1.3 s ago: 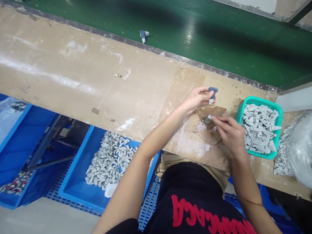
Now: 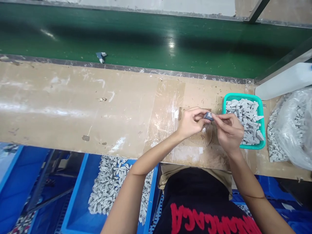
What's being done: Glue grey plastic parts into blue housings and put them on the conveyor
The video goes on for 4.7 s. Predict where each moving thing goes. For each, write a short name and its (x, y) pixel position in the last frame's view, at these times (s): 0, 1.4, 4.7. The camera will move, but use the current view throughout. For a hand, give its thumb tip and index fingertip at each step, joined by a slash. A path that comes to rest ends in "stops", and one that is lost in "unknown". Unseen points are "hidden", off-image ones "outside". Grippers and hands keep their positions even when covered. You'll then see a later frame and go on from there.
small grey plastic part: (210, 115) (198, 102) hidden
left hand: (208, 120)/(211, 116) (196, 106)/(196, 101) (144, 194)/(143, 184)
right hand: (217, 122)/(210, 116) (244, 109)/(234, 102) (272, 102)/(270, 98)

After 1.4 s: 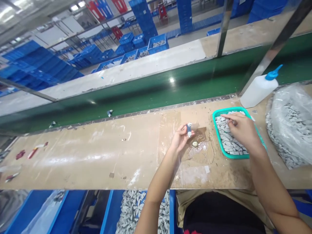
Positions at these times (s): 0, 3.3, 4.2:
blue housing with grey tip: (189, 130) (158, 96) (158, 96)
left hand: (189, 128)/(188, 124) (151, 209)/(154, 206) (236, 138)/(234, 132)
right hand: (229, 121)/(219, 117) (250, 109)/(250, 106) (241, 114)/(236, 111)

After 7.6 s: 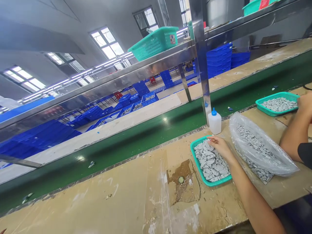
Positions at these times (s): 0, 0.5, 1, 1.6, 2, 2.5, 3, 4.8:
small grey plastic part: hidden (213, 138) (212, 137) (214, 137) (214, 134) (180, 173) (178, 178) (176, 178)
handful of grey plastic parts: hidden (158, 204) (207, 146) hidden hidden hidden hidden hidden
right hand: (208, 141)/(206, 138) (210, 138)/(209, 135) (210, 137)/(209, 135) (212, 137)/(212, 135) (212, 136)/(215, 133) (180, 173)/(179, 172) (180, 182)/(181, 181) (181, 181)/(177, 181)

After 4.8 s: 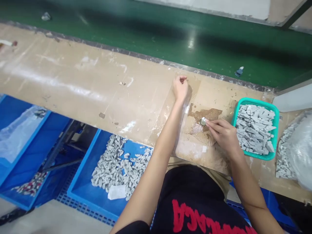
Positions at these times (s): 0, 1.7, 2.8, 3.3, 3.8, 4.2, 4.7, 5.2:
blue housing with grey tip: (239, 72) hidden (218, 117) (220, 121) (221, 125) (204, 86) (201, 58) (149, 50)
small grey plastic part: (204, 120) (220, 116) (215, 117) (215, 119) (215, 120) (204, 86) hidden hidden
small grey plastic part: hidden hidden hidden hidden hidden hidden (248, 116) (220, 119)
right hand: (208, 126)/(203, 123) (223, 122)/(221, 116) (224, 124)/(215, 118) (225, 120)/(221, 108) (222, 123)/(211, 114) (252, 118)/(253, 108) (249, 116)/(243, 113) (220, 123)/(219, 114)

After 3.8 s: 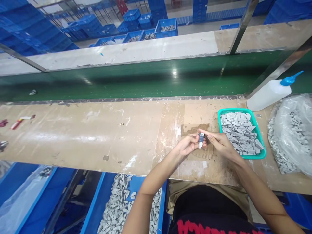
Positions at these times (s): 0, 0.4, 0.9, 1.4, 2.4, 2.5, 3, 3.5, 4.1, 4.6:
blue housing with grey tip: (201, 139) (185, 110) (178, 90) (138, 97) stops
blue housing with grey tip: hidden hidden hidden hidden (229, 96) (229, 96) (229, 96) (229, 96) (229, 96) (214, 88)
small grey plastic part: (202, 135) (187, 108) hidden hidden hidden hidden hidden hidden hidden hidden
small grey plastic part: hidden hidden (228, 123) (206, 133) (197, 137) (195, 137) (193, 138) (193, 136) (193, 136) (196, 135)
left hand: (201, 141)/(201, 137) (187, 109)/(182, 106) (182, 93)/(178, 88) (209, 130)/(207, 129) (173, 109)/(171, 105) (174, 109)/(171, 104) (175, 108)/(172, 104) (174, 108)/(172, 104) (174, 110)/(174, 107) (212, 93)/(210, 87)
right hand: (206, 136)/(197, 130) (232, 123)/(229, 115) (228, 123)/(224, 122) (207, 136)/(204, 129) (200, 140)/(195, 136) (199, 141)/(195, 138) (198, 142)/(194, 140) (199, 141)/(191, 139) (200, 141)/(192, 138) (202, 140)/(194, 136)

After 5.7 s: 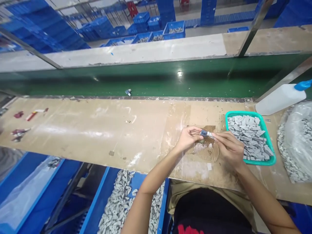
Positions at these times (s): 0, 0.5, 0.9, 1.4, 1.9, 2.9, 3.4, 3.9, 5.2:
blue housing with grey tip: (204, 133) (206, 136) (206, 136) (205, 136) (205, 137) (205, 133) (205, 142) (205, 137) (175, 87)
blue housing with grey tip: (242, 94) (242, 94) (242, 94) (242, 94) (242, 94) (242, 94) (242, 94) (242, 94) (206, 89)
small grey plastic part: (210, 134) (208, 134) (208, 134) (207, 134) (208, 137) (206, 132) (210, 140) (206, 133) (178, 86)
left hand: (207, 139)/(202, 132) (209, 141)/(205, 135) (209, 139)/(206, 133) (207, 139)/(206, 135) (206, 140)/(204, 140) (209, 137)/(205, 136) (205, 143)/(205, 145) (206, 138)/(206, 130) (205, 92)/(206, 89)
right hand: (216, 138)/(211, 134) (216, 139)/(209, 134) (215, 139)/(209, 134) (215, 140)/(208, 133) (214, 141)/(208, 135) (212, 139)/(205, 132) (216, 147)/(202, 133) (232, 132)/(222, 119) (234, 129)/(233, 128)

